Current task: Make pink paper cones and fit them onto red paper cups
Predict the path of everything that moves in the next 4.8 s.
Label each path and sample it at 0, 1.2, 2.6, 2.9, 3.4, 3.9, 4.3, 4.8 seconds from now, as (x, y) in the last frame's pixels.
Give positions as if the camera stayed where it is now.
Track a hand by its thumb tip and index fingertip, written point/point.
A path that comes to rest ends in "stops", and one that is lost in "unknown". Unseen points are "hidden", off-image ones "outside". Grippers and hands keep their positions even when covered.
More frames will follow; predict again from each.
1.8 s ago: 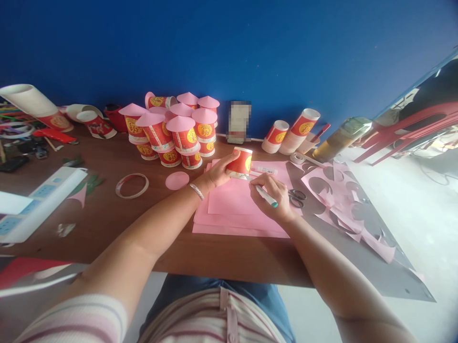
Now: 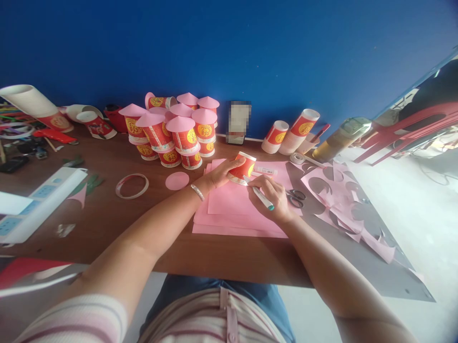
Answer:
left hand: (245, 157)/(251, 168) (246, 155)/(248, 168) (245, 154)/(249, 167) (245, 155)/(247, 169) (244, 156)/(247, 170) (246, 154)/(247, 167) (242, 153)/(248, 166) (238, 152)/(243, 160)

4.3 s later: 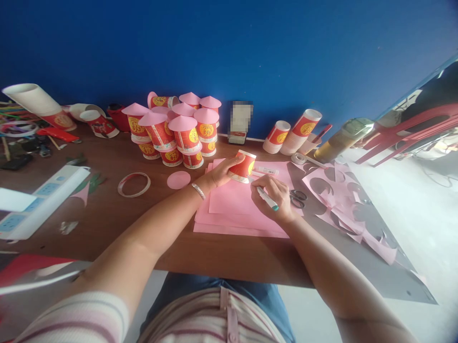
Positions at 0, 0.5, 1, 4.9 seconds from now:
left hand: (244, 153)/(250, 166) (240, 151)/(244, 159) (243, 165)/(243, 157) (248, 170)/(246, 165)
right hand: (259, 184)/(253, 191) (256, 183)/(253, 182) (254, 183)/(250, 181) (257, 186)/(252, 192)

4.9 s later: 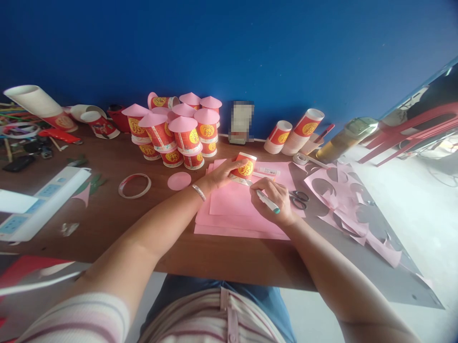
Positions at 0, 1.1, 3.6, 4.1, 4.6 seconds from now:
left hand: (249, 171)/(247, 166) (248, 167)/(246, 164) (246, 157)/(248, 162) (244, 155)/(249, 161) (247, 163)/(248, 165)

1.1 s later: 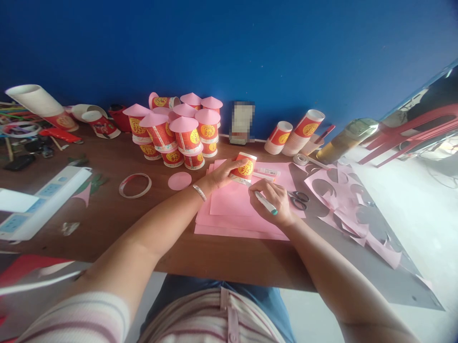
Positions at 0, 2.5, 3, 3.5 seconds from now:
left hand: (248, 167)/(247, 164) (246, 158)/(249, 162) (245, 155)/(249, 161) (247, 163)/(249, 165)

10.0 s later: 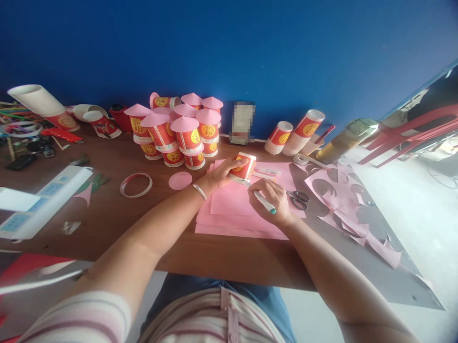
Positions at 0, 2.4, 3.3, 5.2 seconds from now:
left hand: (245, 174)/(246, 166) (249, 162)/(252, 165) unknown

